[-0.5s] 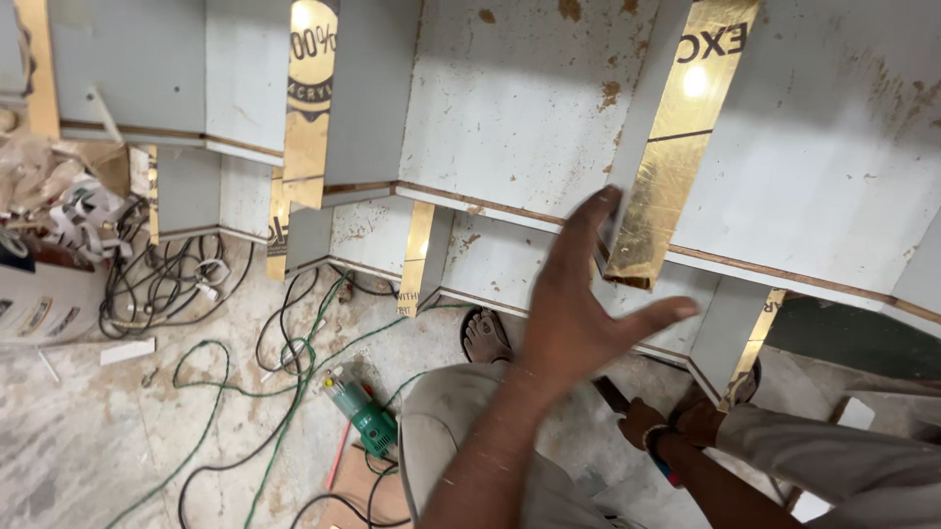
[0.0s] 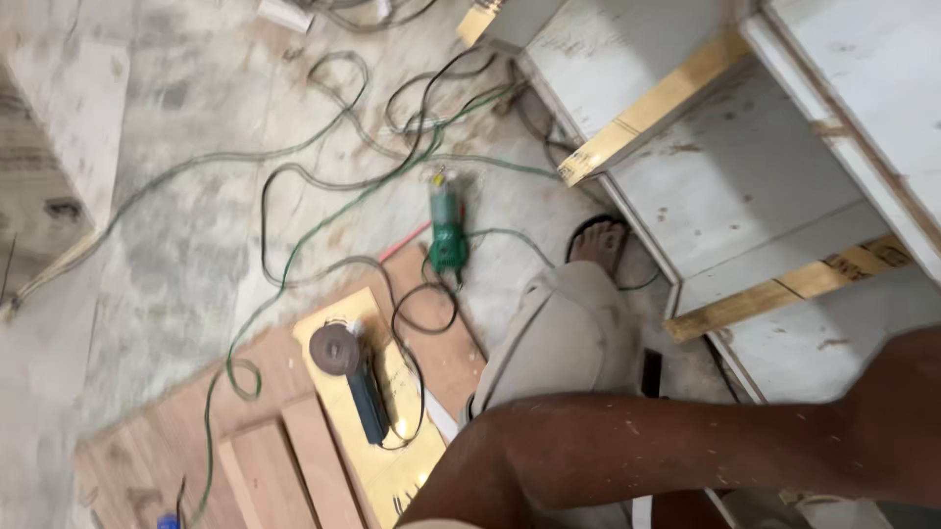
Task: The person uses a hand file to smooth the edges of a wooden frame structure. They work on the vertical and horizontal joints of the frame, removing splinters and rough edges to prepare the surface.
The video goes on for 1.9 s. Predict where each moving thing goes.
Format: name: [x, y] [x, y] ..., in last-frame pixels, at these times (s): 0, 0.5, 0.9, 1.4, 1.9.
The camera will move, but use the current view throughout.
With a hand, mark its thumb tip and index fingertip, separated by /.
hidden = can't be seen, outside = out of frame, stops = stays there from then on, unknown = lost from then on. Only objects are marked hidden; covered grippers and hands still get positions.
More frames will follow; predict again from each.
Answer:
hand file with blue and red handle: [651, 382] [648, 375] [651, 427] [652, 455] [652, 455]
right hand: [628, 358]/[636, 364] [655, 352]/[659, 359] [666, 383]/[665, 388] [672, 416]/[672, 417] [696, 408]/[685, 410]

